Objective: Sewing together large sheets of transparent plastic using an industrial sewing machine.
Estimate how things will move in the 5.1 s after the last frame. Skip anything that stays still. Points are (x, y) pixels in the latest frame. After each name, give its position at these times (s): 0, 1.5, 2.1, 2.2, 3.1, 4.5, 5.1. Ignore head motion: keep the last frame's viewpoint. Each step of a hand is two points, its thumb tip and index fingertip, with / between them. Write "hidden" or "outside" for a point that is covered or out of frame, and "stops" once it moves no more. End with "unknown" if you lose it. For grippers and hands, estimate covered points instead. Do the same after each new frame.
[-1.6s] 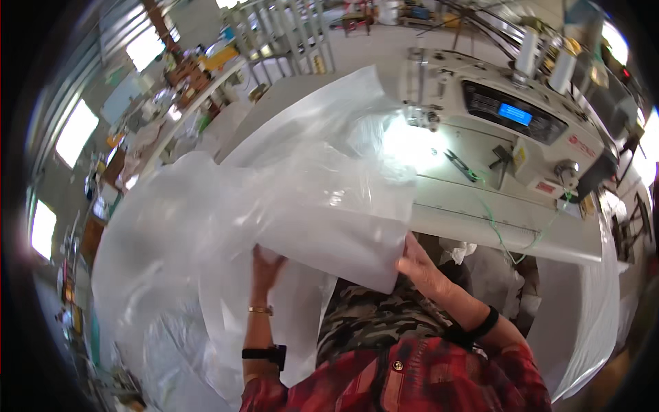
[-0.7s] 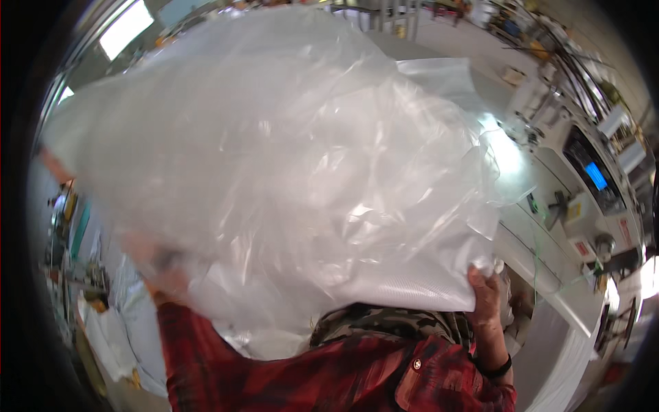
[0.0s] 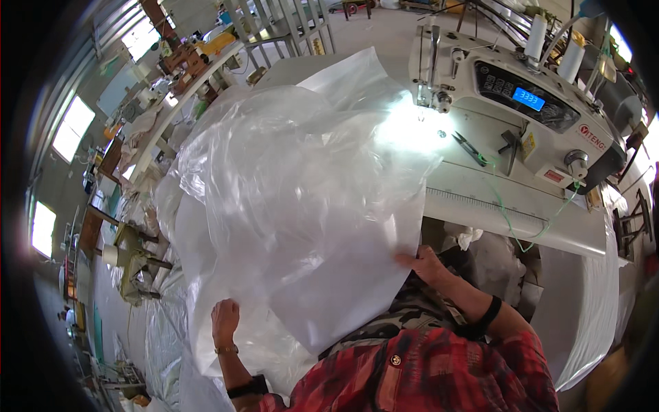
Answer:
clear plastic sheet: (283, 191) (283, 225) (277, 234) (282, 225) (300, 225) (313, 216) (303, 221)
white woven plastic sheet: (324, 227) (317, 240) (317, 240) (317, 240) (317, 240) (334, 231) (325, 230)
left hand: (241, 300)/(243, 300) (219, 342)/(220, 343) (153, 348)/(152, 347) (170, 342)/(169, 341) (340, 275)/(324, 258) (382, 275)/(373, 248) (356, 257)/(357, 268)
right hand: (396, 257)/(393, 255) (399, 234)/(381, 192) (357, 237)/(356, 236) (360, 261)/(359, 255) (380, 281)/(392, 280) (377, 323)/(376, 318) (415, 262)/(427, 248)

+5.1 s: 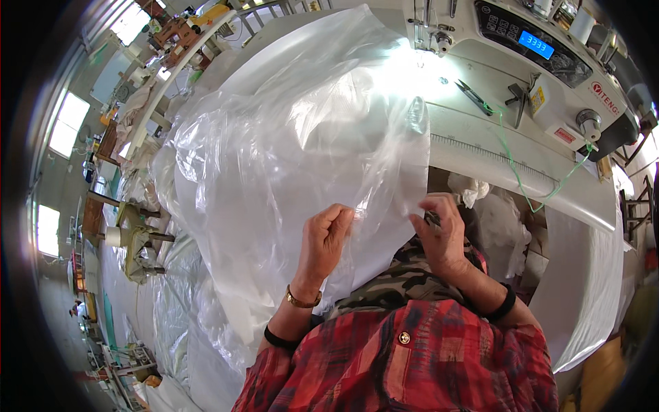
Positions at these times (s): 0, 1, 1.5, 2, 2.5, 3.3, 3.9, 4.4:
clear plastic sheet: (288, 170) (287, 172) (291, 169) (287, 156) (293, 175) (271, 170) (278, 174) (276, 182)
white woven plastic sheet: (314, 180) (314, 180) (314, 180) (323, 184) (321, 183) (302, 176) (302, 179) (313, 199)
left hand: (348, 210)/(350, 223) (360, 216)/(366, 224) (335, 214)/(340, 223) (275, 174)/(281, 172) (380, 238)/(377, 244) (336, 222)/(330, 219) (365, 255)/(368, 248) (387, 260)/(387, 256)
right hand: (414, 216)/(427, 202) (376, 236)/(378, 240) (371, 234)/(373, 247) (388, 260)/(381, 247) (380, 305)/(382, 299) (377, 231)/(376, 215) (394, 237)/(392, 231) (322, 155)/(304, 149)

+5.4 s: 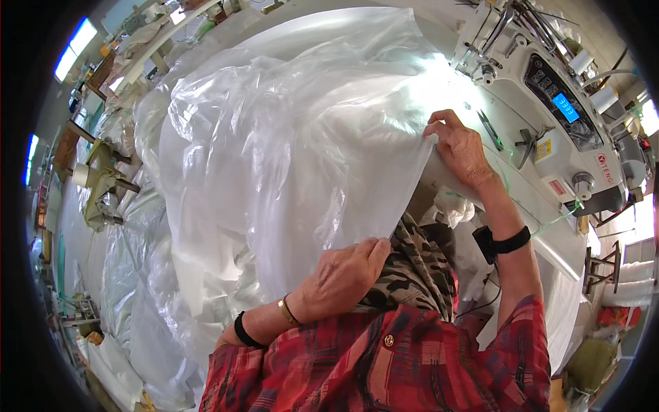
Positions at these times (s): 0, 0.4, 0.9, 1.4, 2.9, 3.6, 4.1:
clear plastic sheet: (288, 154) (286, 157) (316, 117) (326, 89) (314, 111) (324, 113) (327, 108)
white woven plastic sheet: (324, 170) (322, 169) (348, 137) (348, 105) (332, 147) (369, 173) (386, 187)
left hand: (371, 264)/(381, 245) (360, 262)/(376, 230) (366, 246)/(382, 231) (397, 174)/(406, 169) (377, 182)/(380, 156) (375, 174)/(371, 176) (378, 165)/(373, 176)
right hand: (442, 145)/(431, 135) (428, 133)/(426, 125) (428, 125)/(433, 116) (424, 124)/(435, 110) (388, 192)/(378, 176) (463, 192)/(412, 175) (478, 207)/(460, 191)

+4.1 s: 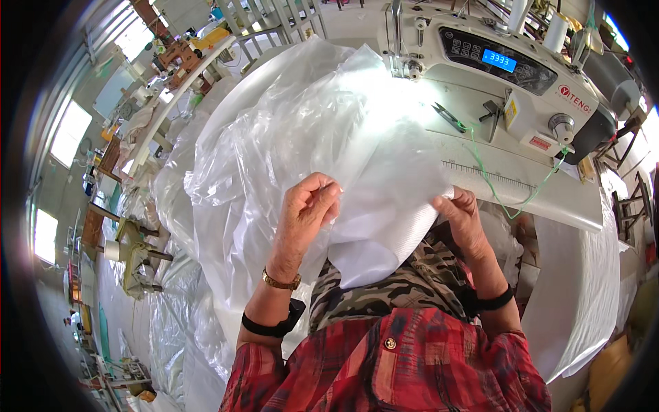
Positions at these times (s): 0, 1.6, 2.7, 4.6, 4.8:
clear plastic sheet: (283, 154) (299, 132) (284, 178) (294, 130) (297, 130)
white woven plastic sheet: (355, 201) (331, 167) (308, 189) (328, 141) (320, 141)
left hand: (335, 185)/(338, 195) (325, 195)/(321, 194) (371, 241)/(371, 236) (388, 121)/(386, 123) (403, 179)/(401, 149)
right hand: (446, 192)/(427, 183) (355, 193)/(356, 185) (408, 142)/(391, 139) (399, 124)/(403, 114) (402, 120)/(407, 108)

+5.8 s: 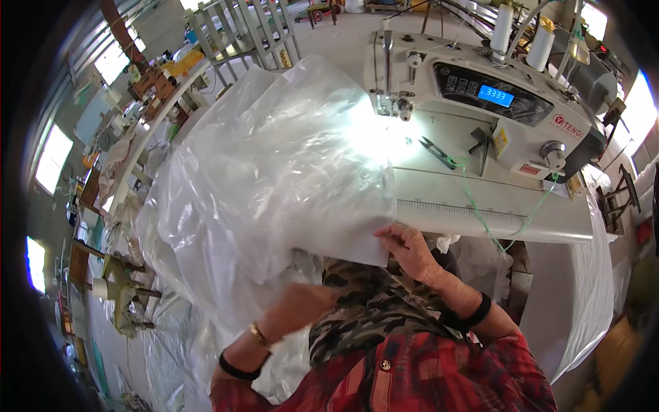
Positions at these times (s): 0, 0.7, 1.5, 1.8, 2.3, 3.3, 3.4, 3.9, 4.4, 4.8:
clear plastic sheet: (268, 170) (265, 176) (279, 180) (280, 178) (281, 181) (277, 178) (277, 179) (275, 180) (277, 182) (279, 174)
white woven plastic sheet: (299, 196) (298, 201) (305, 204) (312, 209) (318, 219) (318, 219) (318, 219) (318, 219) (323, 213) (307, 201)
left hand: (323, 304)/(331, 290) (310, 186)/(312, 173) (317, 206)/(317, 188) (313, 204)/(312, 184) (351, 202)/(354, 184) (356, 177)/(355, 159) (359, 183)/(359, 160) (362, 157)/(353, 159) (360, 145)/(350, 149) (368, 174)/(359, 174)
right hand: (380, 241)/(371, 238) (392, 205)/(385, 195) (381, 234)/(378, 244) (395, 208)/(386, 213) (366, 230)/(361, 240) (368, 182)/(368, 187) (372, 177)/(371, 182) (374, 184)/(374, 185) (381, 176)/(384, 174) (387, 166)/(387, 161)

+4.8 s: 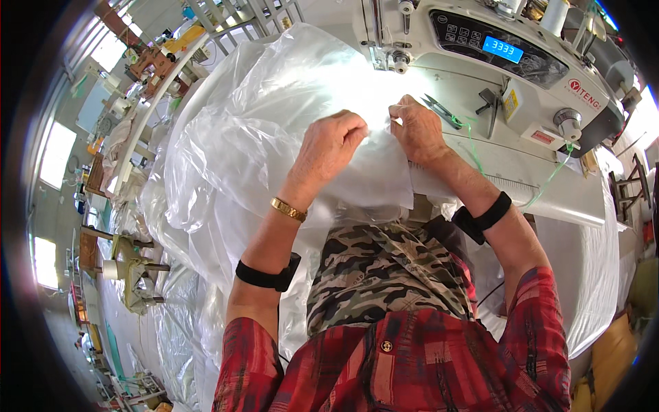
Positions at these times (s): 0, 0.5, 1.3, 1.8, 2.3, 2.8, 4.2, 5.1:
clear plastic sheet: (273, 134) (277, 136) (288, 132) (294, 132) (302, 132) (297, 134) (287, 135) (279, 148)
white woven plastic sheet: (299, 160) (303, 158) (315, 163) (325, 160) (328, 160) (327, 164) (315, 169) (304, 181)
left hand: (366, 131)/(357, 131) (379, 158)/(380, 153) (386, 161)/(386, 155) (387, 160)/(385, 157) (390, 160)/(389, 154) (388, 165)/(389, 157) (377, 179)/(391, 164) (380, 180)/(396, 164)
right hand: (390, 125)/(389, 119) (391, 122)/(391, 118) (401, 218)/(400, 215) (389, 221)/(384, 228) (406, 228)/(400, 233) (393, 209)/(396, 218) (401, 220)/(406, 212) (405, 218)/(420, 224)

